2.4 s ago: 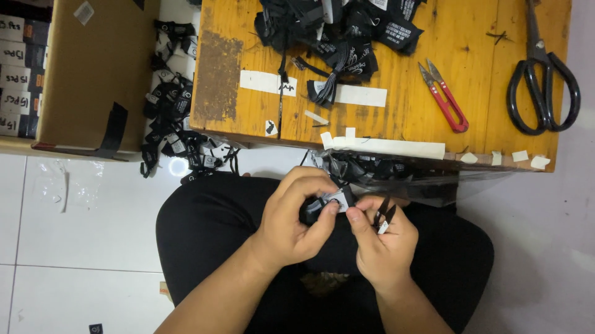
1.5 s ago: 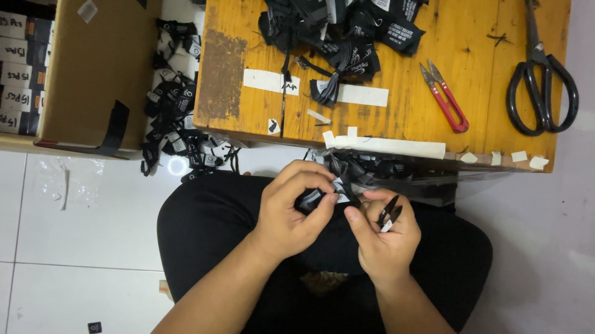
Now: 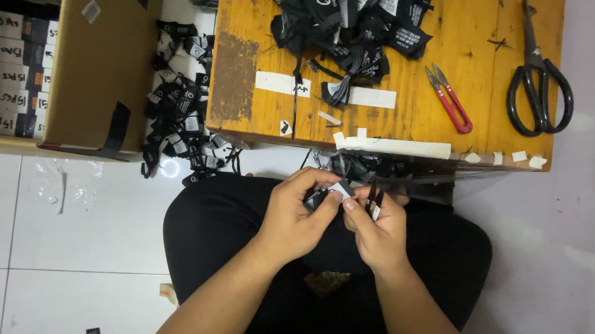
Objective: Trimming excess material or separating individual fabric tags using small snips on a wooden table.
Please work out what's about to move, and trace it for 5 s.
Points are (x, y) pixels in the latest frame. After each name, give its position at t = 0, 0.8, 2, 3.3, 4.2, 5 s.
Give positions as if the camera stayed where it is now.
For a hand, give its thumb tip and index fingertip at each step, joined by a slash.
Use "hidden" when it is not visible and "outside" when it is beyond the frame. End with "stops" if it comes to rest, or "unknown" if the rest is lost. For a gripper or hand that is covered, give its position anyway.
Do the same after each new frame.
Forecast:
black thread snips with white label: (374, 203) (359, 219) (351, 218) (344, 210) stops
bundle of black and white fabric tags: (330, 195) (326, 197) (323, 202) (317, 201) (316, 200) (313, 198)
left hand: (338, 195)/(340, 187) (333, 199)/(333, 195) (335, 203)/(334, 199) (330, 196)/(328, 204) (331, 197)/(328, 201) (327, 194)/(327, 200)
right hand: (346, 201)/(346, 194) (365, 207)/(342, 211) (355, 213)/(337, 222) (351, 207)/(330, 224) stops

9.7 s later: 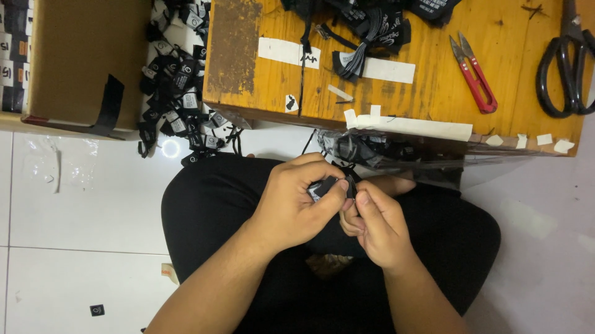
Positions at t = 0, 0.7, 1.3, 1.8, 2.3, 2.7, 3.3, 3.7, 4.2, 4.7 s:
black thread snips with white label: (354, 194) (355, 193) (372, 179) (358, 181) (387, 190) (391, 190) (386, 187) (374, 191) (358, 186) (364, 190)
bundle of black and white fabric tags: (327, 187) (329, 187) (335, 183) (325, 185) (339, 180) (346, 180) (346, 178) (317, 160) (316, 159) (310, 154)
left hand: (342, 183)/(346, 190) (343, 183)/(348, 190) (341, 169)/(348, 172) (329, 204)/(314, 208) (345, 198)/(318, 201) (342, 191)/(346, 171) (348, 186)/(343, 175) (307, 146)/(301, 135) (304, 145)/(291, 143) (297, 141)/(282, 141)
right hand: (363, 190)/(340, 209) (363, 191)/(342, 209) (359, 186)/(352, 176) (350, 192)/(341, 193) (362, 194)/(359, 188) (363, 192)/(360, 183) (363, 187)/(361, 183) (339, 200)/(349, 182) (323, 187)/(336, 184) (333, 190)/(339, 181)

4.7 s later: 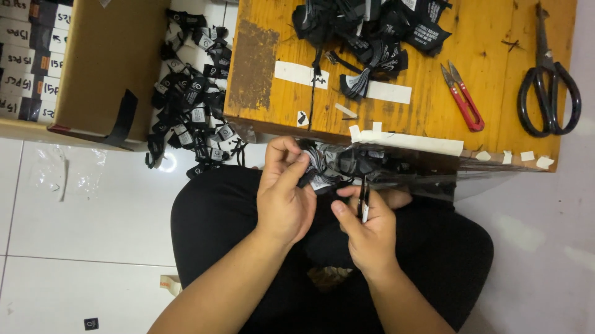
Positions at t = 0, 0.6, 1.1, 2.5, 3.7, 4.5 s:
black thread snips with white label: (363, 202) (370, 196) (392, 202) (395, 199) (389, 197) (385, 200)
bundle of black and white fabric tags: (316, 167) (320, 171) (348, 184) (344, 192) (335, 187) (333, 186)
left hand: (304, 156)/(290, 155) (311, 158)/(300, 157) (352, 186)/(344, 168) (349, 184)/(349, 182) (351, 196)/(351, 183) (348, 188)/(319, 203)
right hand: (335, 202)/(340, 194) (345, 192)/(343, 189) (361, 195)/(369, 175) (364, 199)/(364, 184) (354, 192)/(357, 187) (363, 195)/(357, 188)

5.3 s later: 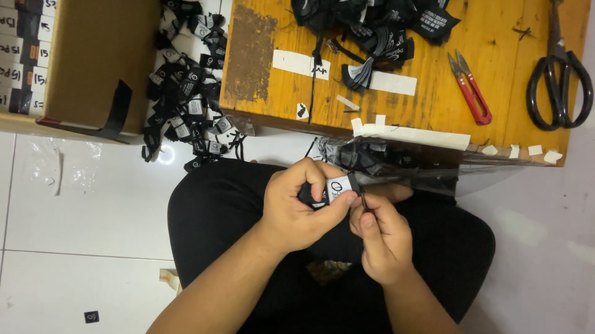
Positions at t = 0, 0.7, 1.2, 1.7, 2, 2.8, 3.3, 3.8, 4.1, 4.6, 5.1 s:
black thread snips with white label: (363, 201) (360, 199) (358, 198) (358, 199) (357, 198) (356, 198) (356, 197) (361, 198) (373, 203) (365, 196) (374, 195)
bundle of black and white fabric tags: (331, 188) (326, 187) (326, 188) (325, 186) (325, 187) (324, 187) (324, 186) (323, 184) (321, 184) (315, 185) (327, 193)
left hand: (350, 200)/(314, 199) (346, 192)/(311, 197) (346, 193)/(311, 198) (345, 191)/(308, 198) (344, 192)/(310, 200) (344, 192)/(310, 200) (344, 192)/(309, 199) (340, 189)/(309, 190) (337, 193)/(323, 174) (325, 196)/(333, 171) (305, 212)/(319, 190)
right hand: (364, 218)/(350, 198) (357, 213)/(349, 199) (356, 212)/(347, 199) (356, 214)/(348, 200) (355, 212)/(346, 197) (353, 212)/(347, 196) (354, 212)/(345, 198) (359, 209)/(344, 198) (357, 211)/(354, 190) (346, 203)/(340, 187) (349, 202)/(348, 194)

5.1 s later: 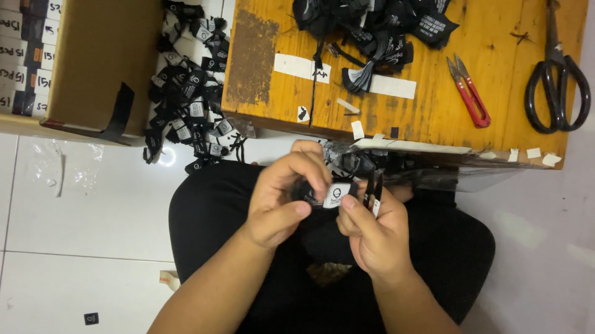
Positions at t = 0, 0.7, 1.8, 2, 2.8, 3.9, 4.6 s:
black thread snips with white label: (374, 196) (375, 200) (394, 191) (394, 191) (396, 187) (385, 205) (374, 199)
bundle of black and white fabric tags: (327, 194) (333, 192) (352, 190) (353, 189) (356, 188) (333, 174) (326, 181)
left hand: (306, 213)/(320, 191) (314, 168)/(314, 154) (330, 171)/(330, 174) (324, 164)/(325, 167) (242, 125)/(254, 129) (338, 181)/(337, 176) (346, 183)/(329, 184)
right hand: (349, 203)/(348, 195) (349, 205)/(347, 194) (370, 197)/(364, 193) (371, 197)/(366, 193) (376, 195)/(380, 209) (391, 198)/(368, 191) (373, 206)/(359, 190)

